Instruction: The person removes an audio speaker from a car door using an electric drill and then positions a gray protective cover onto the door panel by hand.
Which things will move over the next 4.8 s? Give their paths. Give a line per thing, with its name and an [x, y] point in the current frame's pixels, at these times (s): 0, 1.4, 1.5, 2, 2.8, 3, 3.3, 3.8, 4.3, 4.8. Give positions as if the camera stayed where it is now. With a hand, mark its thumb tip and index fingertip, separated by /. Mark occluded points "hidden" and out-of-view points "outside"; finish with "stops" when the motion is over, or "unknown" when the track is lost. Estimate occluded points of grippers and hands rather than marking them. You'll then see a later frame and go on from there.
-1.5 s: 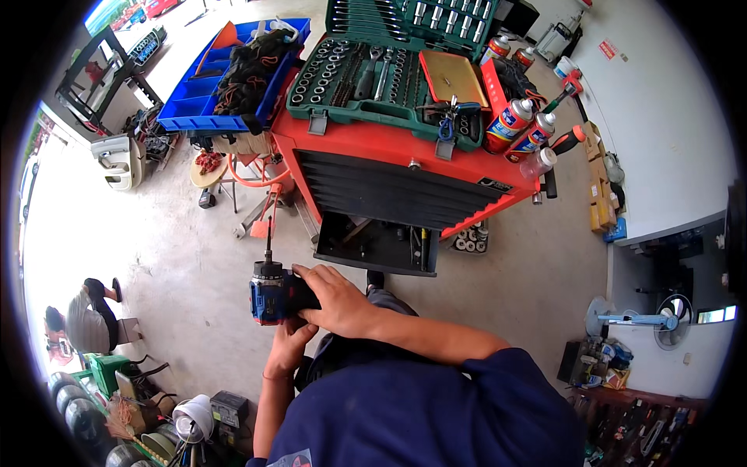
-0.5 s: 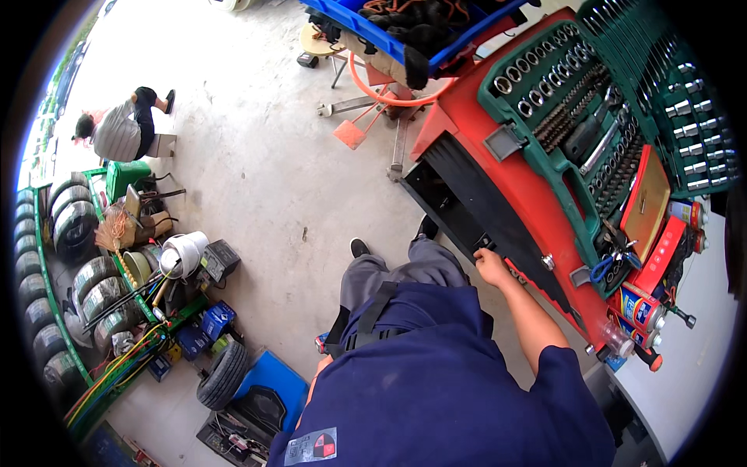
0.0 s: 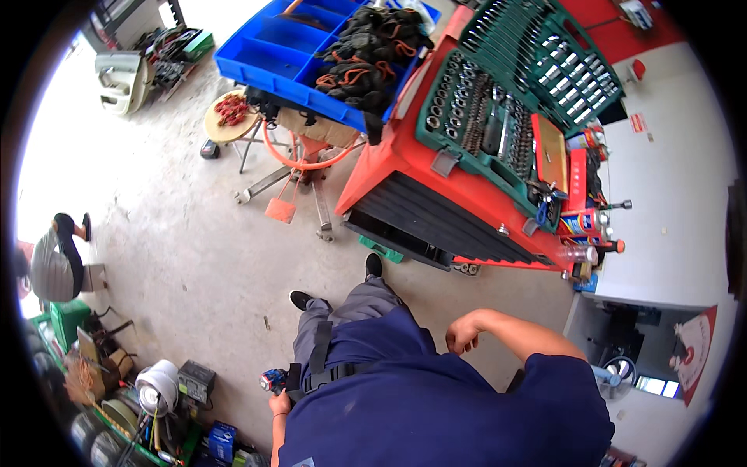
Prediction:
blue cordless drill: [274, 381] [328, 386] [342, 377] [369, 385] [362, 368] [359, 371] [345, 393] [339, 388] [308, 404] [308, 407]
metal trim pry tool: hidden hidden hidden [432, 246] [435, 290] [392, 292] [395, 273] [418, 298] [393, 283] [282, 257]
long red-tipped driver bit: hidden [343, 376] [358, 365] hidden hidden hidden [355, 376] [347, 370] hidden hidden
left hand: [285, 388]/[282, 392] [341, 399]/[329, 403] [355, 389]/[345, 391] [376, 393]/[369, 393] [372, 377]/[364, 376] [369, 379]/[361, 377] [359, 397]/[358, 400] [353, 394]/[351, 399] [321, 404]/[321, 407] [321, 405]/[325, 412]
right hand: [455, 356]/[454, 353] [447, 274]/[447, 269] [435, 263]/[439, 256] [431, 252]/[433, 253] [439, 300]/[442, 300] [413, 293]/[412, 290] [412, 273]/[412, 272] [434, 304]/[437, 306] [406, 295]/[409, 297] [294, 265]/[309, 256]

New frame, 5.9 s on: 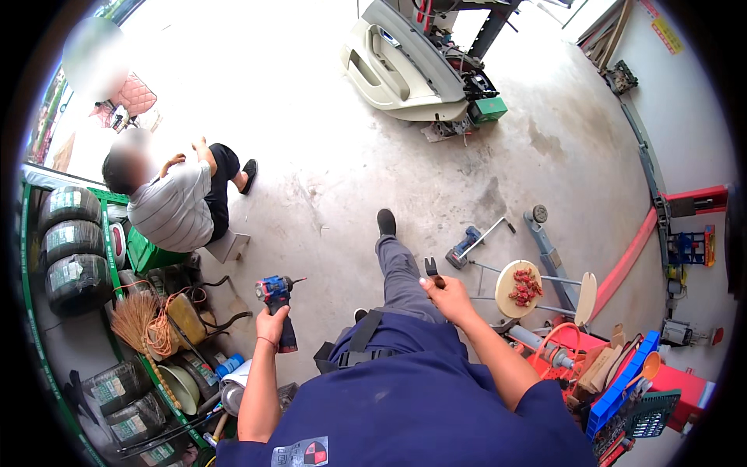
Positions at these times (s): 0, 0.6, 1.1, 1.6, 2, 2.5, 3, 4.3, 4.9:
blue cordless drill: [275, 293] [294, 43] outside outside outside outside outside outside outside
metal trim pry tool: [433, 273] hidden hidden hidden hidden hidden hidden hidden outside
long red-tipped driver bit: [300, 280] [283, 75] outside outside outside outside hidden outside outside
left hand: [286, 314]/[283, 316] [308, 55]/[293, 56] outside outside outside outside outside outside outside
right hand: [417, 277]/[424, 291] [293, 49]/[301, 49] outside outside outside outside outside outside outside

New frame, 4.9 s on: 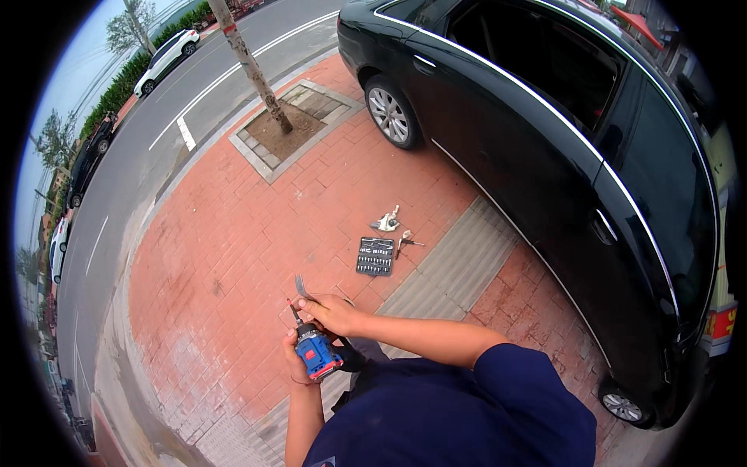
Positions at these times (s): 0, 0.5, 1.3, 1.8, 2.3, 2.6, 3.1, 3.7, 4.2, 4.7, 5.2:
blue cordless drill: [315, 353] [264, 168] [253, 139] [296, 93] [313, 91] [329, 92] [413, 111] [437, 167] [417, 254] [427, 259] [427, 259]
metal trim pry tool: [302, 288] [279, 155] [264, 138] [312, 98] [330, 101] [348, 103] [429, 133] [440, 192] [432, 243] [425, 280] [425, 280]
black rear car door: [514, 134] [514, 134] [521, 141] [487, 240] [442, 282] [442, 328] [433, 313] stops
short dark screwdriver bit: hidden hidden hidden hidden hidden hidden hidden hidden [429, 219] [448, 231] [438, 242]
long red-tipped driver bit: [293, 309] [264, 124] [259, 110] [294, 95] [330, 83] [350, 84] [403, 113] [466, 156] [440, 248] stops
left hand: [287, 327]/[315, 325] [263, 164]/[278, 173] [254, 137]/[256, 146] [305, 94]/[303, 102] [326, 95]/[322, 102] [344, 94]/[340, 101] [425, 121]/[418, 128] [443, 168]/[434, 174] [440, 208]/[443, 216] [451, 221]/[450, 225] [438, 234]/[444, 241]
right hand: [301, 300]/[299, 305] [358, 124]/[360, 129] [454, 84]/[449, 93] [368, 169]/[366, 183] [307, 190]/[282, 221] [297, 271]/[283, 312] [307, 223]/[301, 237] [416, 160]/[421, 169] [418, 256]/[415, 256] [411, 264]/[408, 272] [428, 247]/[427, 247]

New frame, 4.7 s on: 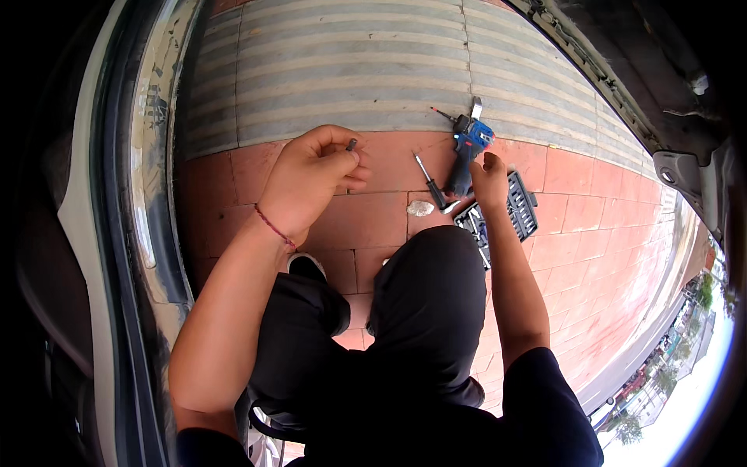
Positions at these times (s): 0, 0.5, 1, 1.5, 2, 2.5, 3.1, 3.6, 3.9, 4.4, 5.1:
blue cordless drill: [470, 142] [470, 142] [472, 140] [467, 137] [473, 170] [406, 182] [397, 190] stops
black-handled socket screwdriver: [430, 182] [430, 182] [430, 182] [430, 182] [430, 182] [430, 182] [436, 175] [419, 139] [417, 150] [419, 155] hidden
red-handled ratchet: [455, 204] [455, 204] [455, 204] [455, 204] [455, 204] [455, 204] [444, 201] [423, 196] [411, 210] [397, 231] hidden
short dark screwdriver bit: [351, 145] [401, 146] [445, 149] [445, 149] [445, 149] [445, 149] [445, 149] hidden hidden hidden hidden
long red-tipped driver bit: [441, 113] [441, 113] [443, 115] [437, 112] [435, 142] [372, 169] [367, 175] [361, 183] stops
left hand: [358, 154]/[365, 147] [438, 160]/[418, 125] [360, 166]/[346, 127] [349, 189]/[339, 156] [359, 197]/[355, 178] [356, 206]/[355, 183] [368, 174]/[367, 154] [419, 113]/[419, 114] [423, 126]/[420, 129] [423, 127]/[419, 129] unknown
right hand: [474, 164]/[486, 156] [447, 158]/[442, 159] [448, 169]/[459, 168] [452, 158]/[471, 154] [457, 202]/[465, 191] [404, 213]/[420, 200] [437, 167]/[439, 165] [427, 140]/[417, 134] [431, 150]/[415, 145] [429, 149]/[402, 156] unknown

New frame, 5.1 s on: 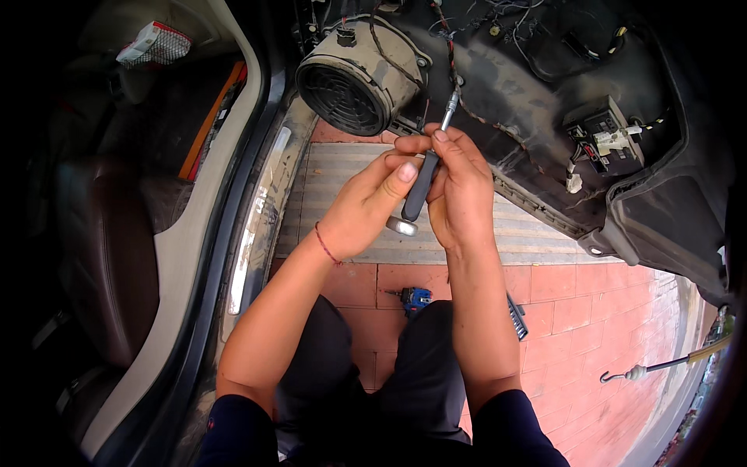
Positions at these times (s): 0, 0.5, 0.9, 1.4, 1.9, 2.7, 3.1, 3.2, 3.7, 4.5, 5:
black-handled socket screwdriver: [430, 161] [385, 115] [386, 115] [382, 110] [381, 108] [382, 116] [367, 181] [391, 208] [434, 265] [453, 311] [460, 285]
red-handled ratchet: [400, 225] [370, 161] [377, 163] [394, 201] [360, 159] [374, 179] [363, 242] [378, 269] [429, 286] [440, 256] [440, 279]
left hand: [417, 168]/[423, 157] [380, 146]/[387, 131] [390, 149]/[391, 133] [378, 139]/[395, 134] [383, 133]/[390, 140] [365, 132]/[381, 128] [365, 210]/[381, 195] [384, 236]/[397, 221] [436, 290]/[440, 270] [433, 257]/[437, 240] [385, 284]/[387, 292]
right hand: [438, 132]/[421, 130] [407, 86]/[396, 92] [408, 87]/[398, 93] [400, 79]/[394, 89] [409, 126]/[400, 133] [401, 91]/[385, 112] [378, 163]/[369, 180] [391, 199]/[380, 212] [450, 239]/[438, 248] [450, 303]/[449, 306] [453, 287]/[459, 292]

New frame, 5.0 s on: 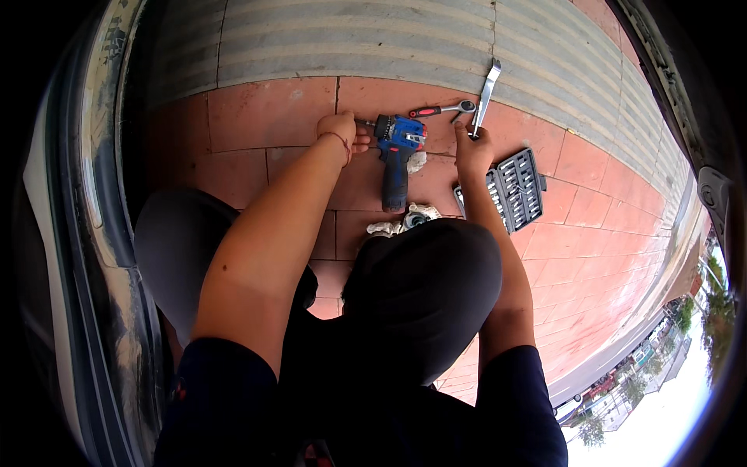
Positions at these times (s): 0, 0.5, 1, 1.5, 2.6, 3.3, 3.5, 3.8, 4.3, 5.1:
blue cordless drill: [398, 141] [424, 154] [439, 137] [438, 146] [440, 181] [491, 219] [505, 230] [524, 246] hidden hidden
black-handled socket screwdriver: [475, 128] [477, 157] [476, 163] [475, 170] [336, 251] hidden hidden hidden hidden hidden
left hand: [354, 110]/[358, 121] [413, 134]/[402, 136] [450, 167]/[446, 164] [447, 179]/[445, 167] [495, 130]/[492, 116] [352, 228]/[350, 222] [346, 233]/[344, 227] [370, 179]/[360, 167] unknown
right hand: [457, 126]/[464, 136] [456, 158]/[455, 160] [436, 176]/[432, 172] [443, 183]/[449, 173] [426, 184]/[440, 179] [469, 318]/[468, 310] [472, 312]/[471, 304] [492, 267]/[506, 255] [443, 394]/[459, 197] unknown

